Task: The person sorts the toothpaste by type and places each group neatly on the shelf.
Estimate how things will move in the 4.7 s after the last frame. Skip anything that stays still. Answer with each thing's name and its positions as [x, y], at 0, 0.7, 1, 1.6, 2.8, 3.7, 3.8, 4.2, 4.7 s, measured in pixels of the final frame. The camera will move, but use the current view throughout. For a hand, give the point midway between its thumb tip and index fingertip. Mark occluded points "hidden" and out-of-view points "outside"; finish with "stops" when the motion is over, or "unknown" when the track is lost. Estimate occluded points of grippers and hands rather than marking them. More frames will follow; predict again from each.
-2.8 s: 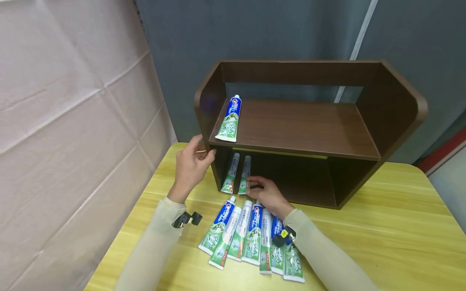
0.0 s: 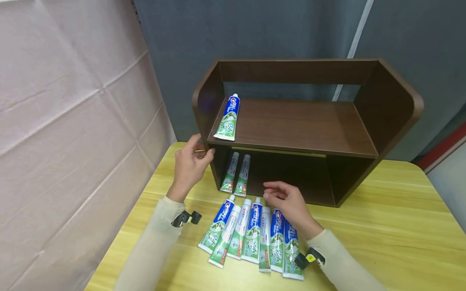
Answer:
blue and green Crest toothpaste tube: [292, 246] [292, 246] [292, 246] [292, 246] [292, 248] [289, 253] [289, 253] [287, 255] [289, 244]
right hand: [265, 192] [283, 204] [288, 211] [290, 221] [289, 232] [286, 239] [286, 239] [283, 238] [287, 229]

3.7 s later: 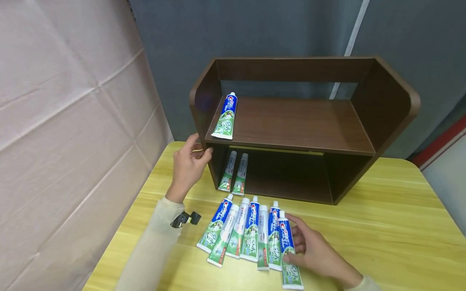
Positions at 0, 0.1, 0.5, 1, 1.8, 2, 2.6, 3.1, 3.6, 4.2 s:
blue and green Crest toothpaste tube: [288, 251] [288, 251] [287, 253] [288, 243] [290, 234] [290, 231] [285, 217] [279, 199] [271, 179] [264, 142]
right hand: [284, 237] [284, 237] [282, 237] [286, 227] [288, 216] [289, 213] [286, 197] [281, 179] [274, 158] [267, 122]

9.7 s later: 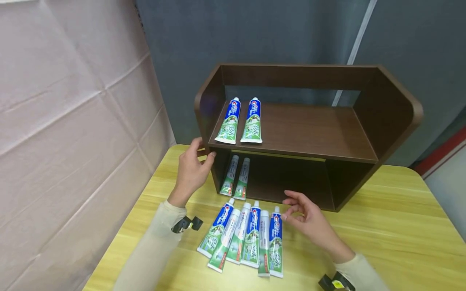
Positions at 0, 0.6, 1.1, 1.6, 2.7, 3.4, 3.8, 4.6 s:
blue and green Crest toothpaste tube: [276, 243] [276, 243] [276, 243] [277, 247] [278, 249] [282, 242] [285, 233] [286, 226]
right hand: [284, 206] [281, 217] [277, 223] [276, 226] [277, 232] [281, 224] [284, 216] [287, 205]

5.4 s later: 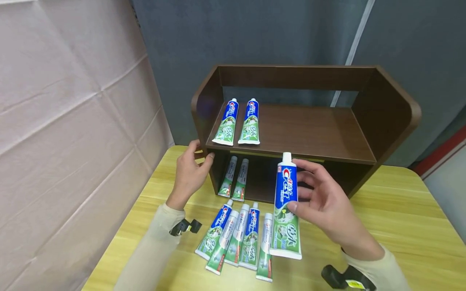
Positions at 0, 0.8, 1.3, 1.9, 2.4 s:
blue and green Crest toothpaste tube: [286, 208] [289, 166] [284, 137] [277, 117] [275, 119]
right hand: [292, 184] [295, 142] [289, 114] [282, 96] [280, 101]

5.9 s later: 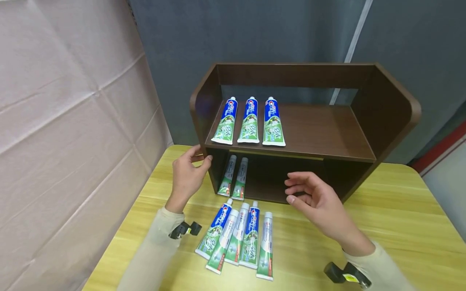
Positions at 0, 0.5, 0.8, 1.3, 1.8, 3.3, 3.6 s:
right hand: [289, 188] [279, 208] [272, 219] [268, 226] [270, 235] [267, 253] [269, 251]

